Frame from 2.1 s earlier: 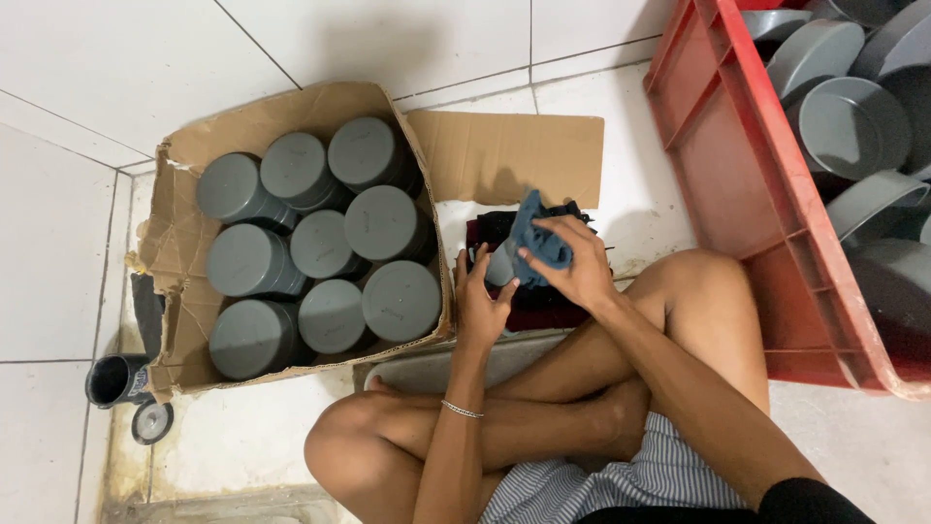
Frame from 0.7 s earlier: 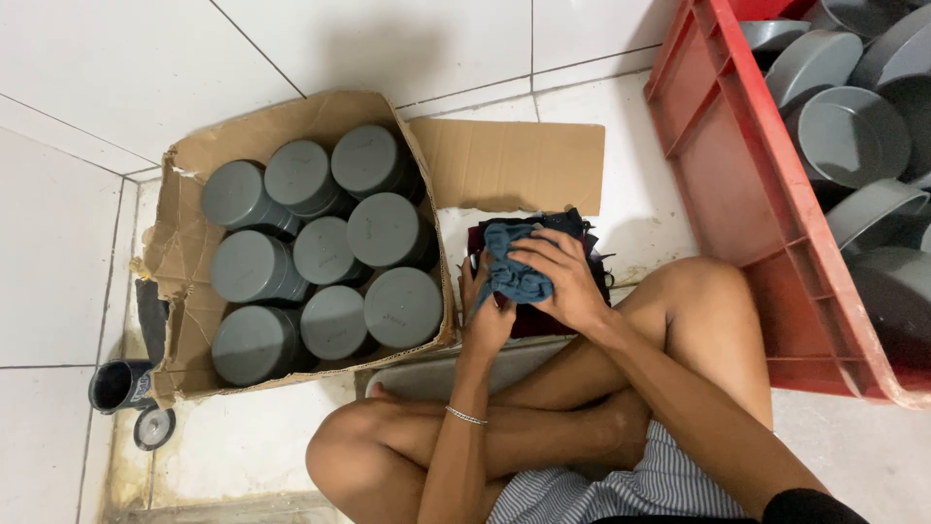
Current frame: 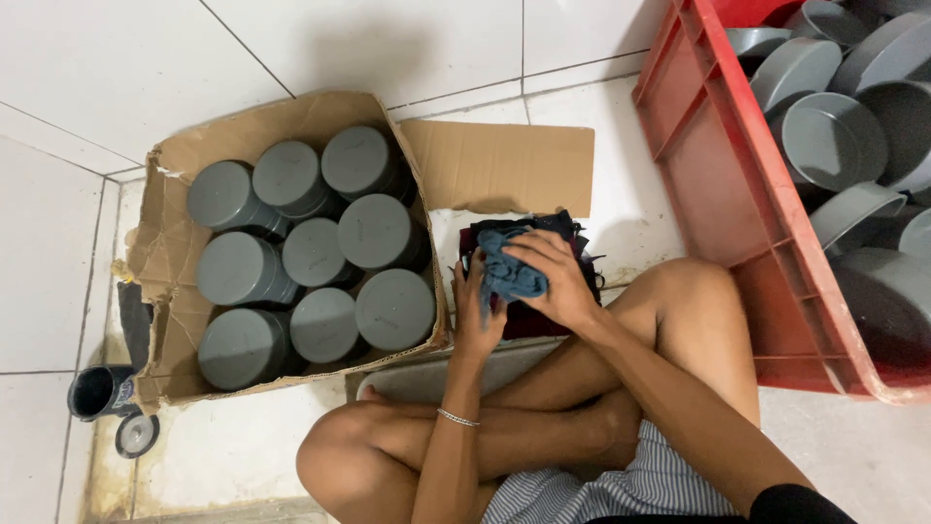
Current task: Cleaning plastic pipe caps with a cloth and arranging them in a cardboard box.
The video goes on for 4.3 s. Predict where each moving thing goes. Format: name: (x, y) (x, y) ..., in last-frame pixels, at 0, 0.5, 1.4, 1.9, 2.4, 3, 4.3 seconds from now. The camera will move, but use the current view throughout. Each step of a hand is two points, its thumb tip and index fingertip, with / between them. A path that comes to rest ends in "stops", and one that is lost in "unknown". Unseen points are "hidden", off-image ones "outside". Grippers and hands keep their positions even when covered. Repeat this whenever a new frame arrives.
blue cloth: (508, 265) (549, 244) (552, 257) (528, 254) (520, 259) (547, 259) (509, 270)
grey plastic pipe cap: (496, 277) (505, 258) (512, 261) (498, 266) (497, 273) (504, 262) (495, 278)
left hand: (509, 289)/(490, 244) (511, 286)/(471, 261) (510, 282)/(490, 260) (508, 281)/(488, 256) (503, 293)/(478, 250) (502, 282)/(480, 261) (509, 287)/(490, 249)
right hand: (505, 286)/(503, 248) (539, 222)/(548, 224) (545, 231)/(553, 239) (522, 260)/(530, 229) (510, 274)/(516, 244) (534, 225)/(546, 237) (504, 298)/(504, 263)

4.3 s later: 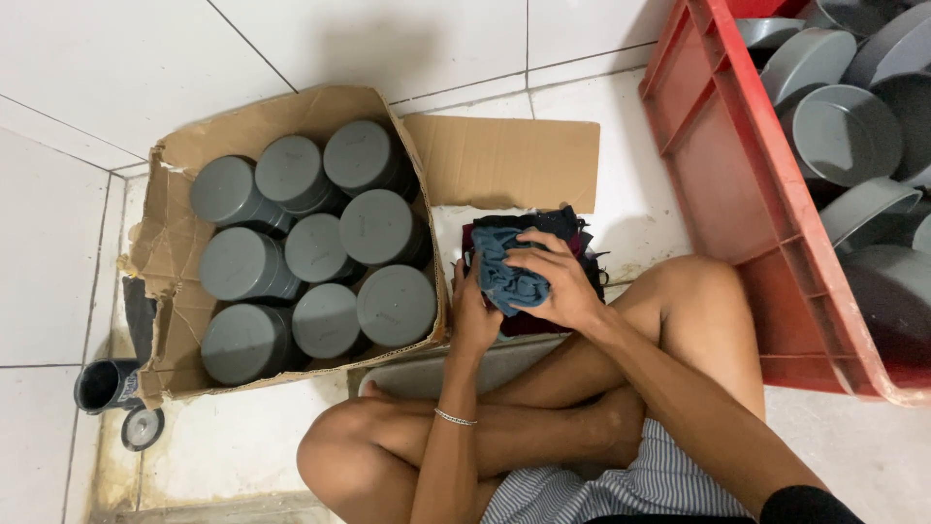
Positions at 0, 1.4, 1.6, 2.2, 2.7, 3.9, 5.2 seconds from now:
blue cloth: (508, 268) (524, 252) (504, 275) (525, 254) (543, 249) (521, 246) (548, 251)
grey plastic pipe cap: (495, 277) (500, 273) (495, 283) (502, 271) (506, 261) (501, 264) (511, 257)
right hand: (503, 297)/(502, 261) (517, 273)/(526, 246) (504, 294)/(509, 263) (515, 270)/(524, 247) (533, 233)/(541, 225) (515, 274)/(520, 242) (548, 230)/(551, 226)

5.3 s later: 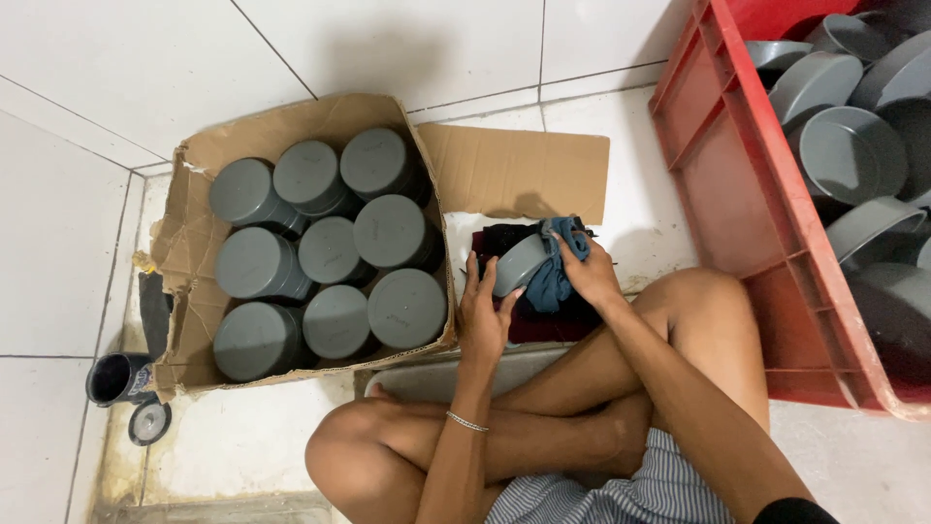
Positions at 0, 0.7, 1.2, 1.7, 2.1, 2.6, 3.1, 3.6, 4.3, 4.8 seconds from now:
blue cloth: (557, 263) (513, 269) (549, 247) (553, 256) (562, 249) (519, 263) (514, 266) (550, 264) (508, 274) (532, 248)
grey plastic pipe cap: (521, 265) (505, 280) (514, 266) (517, 261) (517, 261) (508, 279) (505, 280) (511, 267) (503, 283) (508, 273)
right hand: (552, 235)/(556, 241) (519, 294)/(512, 262) (536, 243)/(548, 230) (551, 237)/(559, 230) (556, 228)/(563, 227) (522, 284)/(521, 252) (512, 299)/(510, 266) (553, 241)/(554, 254) (509, 300)/(504, 272) (523, 269)/(530, 244)

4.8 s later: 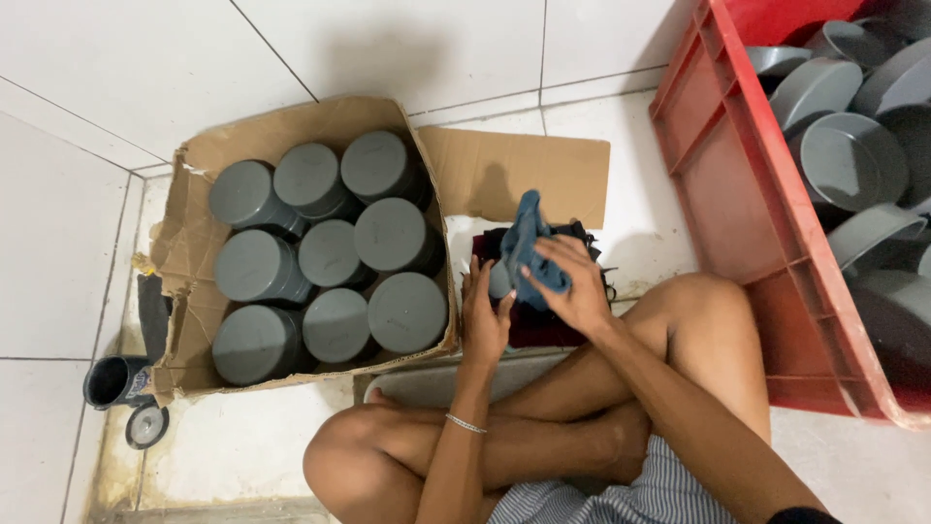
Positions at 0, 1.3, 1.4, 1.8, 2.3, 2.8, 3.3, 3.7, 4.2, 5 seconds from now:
blue cloth: (531, 252) (541, 254) (520, 260) (545, 266) (542, 287) (551, 270) stops
grey plastic pipe cap: (506, 277) (506, 272) (500, 280) (511, 269) (500, 244) (519, 263) (451, 261) (345, 253) (287, 236) (305, 247)
left hand: (513, 290)/(490, 257) (506, 292)/(484, 262) (504, 300)/(488, 264) (504, 291)/(480, 264) (491, 271)/(480, 261) (501, 284)/(464, 260) (449, 321)/(392, 283) (348, 308)/(291, 249) (293, 278)/(244, 237) (304, 283)/(268, 246)
right hand: (521, 273)/(528, 247) (529, 252)/(536, 244) (513, 287)/(516, 252) (545, 246)/(549, 241) (550, 258)/(549, 262) (525, 324)/(551, 218) (468, 329)/(444, 220) (355, 304)/(321, 221) (297, 273)/(265, 215) (320, 283)/(294, 232)

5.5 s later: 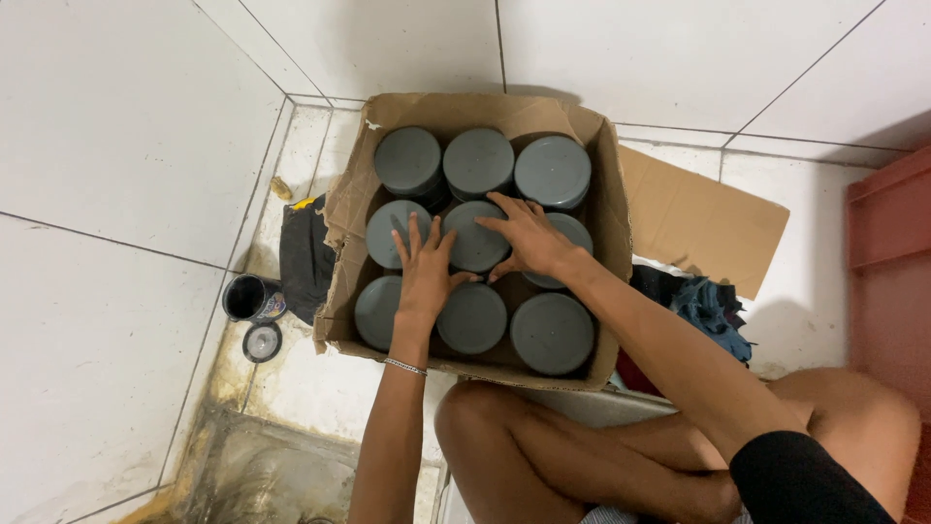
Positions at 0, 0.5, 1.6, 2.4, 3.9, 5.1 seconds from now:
grey plastic pipe cap: outside outside outside outside outside (704, 359)
left hand: (474, 278)/(452, 232) (522, 303)/(519, 283) outside outside outside (715, 420)/(688, 335)
right hand: (483, 285)/(477, 223) (525, 319)/(527, 277) outside outside outside (739, 427)/(756, 313)

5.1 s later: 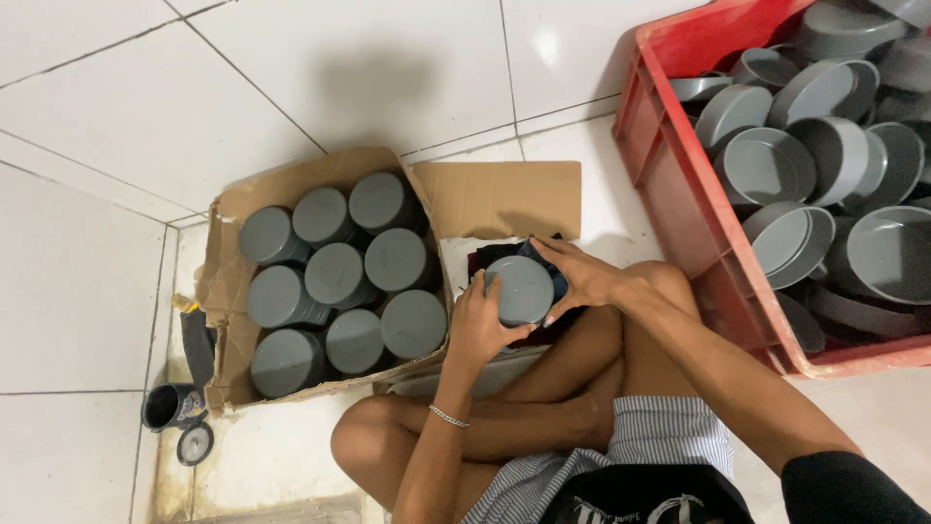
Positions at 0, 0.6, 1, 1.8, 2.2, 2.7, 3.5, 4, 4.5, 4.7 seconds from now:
blue cloth: (553, 269) (547, 268) (553, 267) (539, 289) (514, 286) (529, 264) (512, 284) (533, 275) (542, 290) (537, 278)
left hand: (534, 331)/(498, 276) (532, 336)/(488, 296) (540, 329)/(499, 283) (538, 325)/(490, 283) stops
right hand: (545, 327)/(530, 238) (549, 285)/(539, 260) (554, 272)/(550, 247) (546, 317)/(540, 295) (511, 315)/(507, 295) (526, 291)/(522, 267) (509, 304)/(504, 288) (532, 296)/(528, 271) (545, 315)/(535, 304) (522, 300)/(532, 290)

